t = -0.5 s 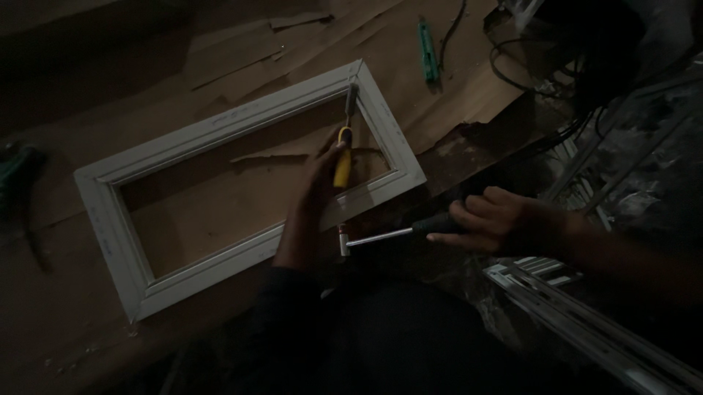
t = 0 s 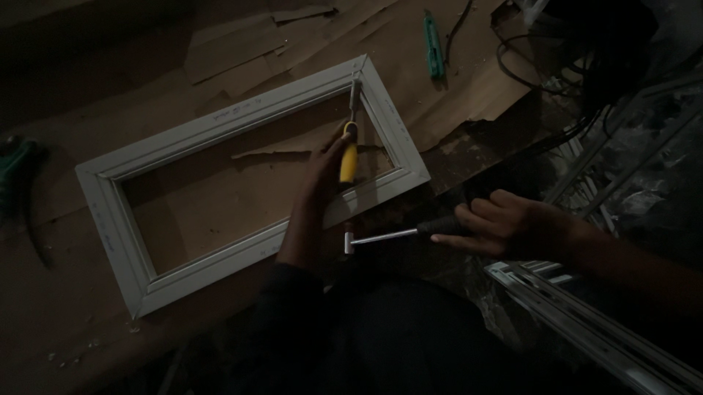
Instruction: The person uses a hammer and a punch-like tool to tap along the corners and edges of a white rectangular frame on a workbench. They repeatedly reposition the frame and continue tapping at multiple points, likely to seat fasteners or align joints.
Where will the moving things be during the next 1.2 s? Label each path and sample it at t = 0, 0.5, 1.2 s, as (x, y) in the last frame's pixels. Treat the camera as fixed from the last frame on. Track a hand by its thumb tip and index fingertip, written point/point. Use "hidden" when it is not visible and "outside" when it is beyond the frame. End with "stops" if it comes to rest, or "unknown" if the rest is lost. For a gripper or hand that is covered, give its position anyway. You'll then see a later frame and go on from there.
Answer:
yellow-handled chisel: (350, 135) (350, 134) (282, 207)
small metal hammer with black grip: (413, 232) (414, 235) (400, 107)
left hand: (345, 136)/(350, 127) (343, 136)/(346, 122) (282, 217)/(273, 198)
right hand: (469, 227)/(434, 237) (475, 230)/(437, 242) (434, 151)/(434, 125)

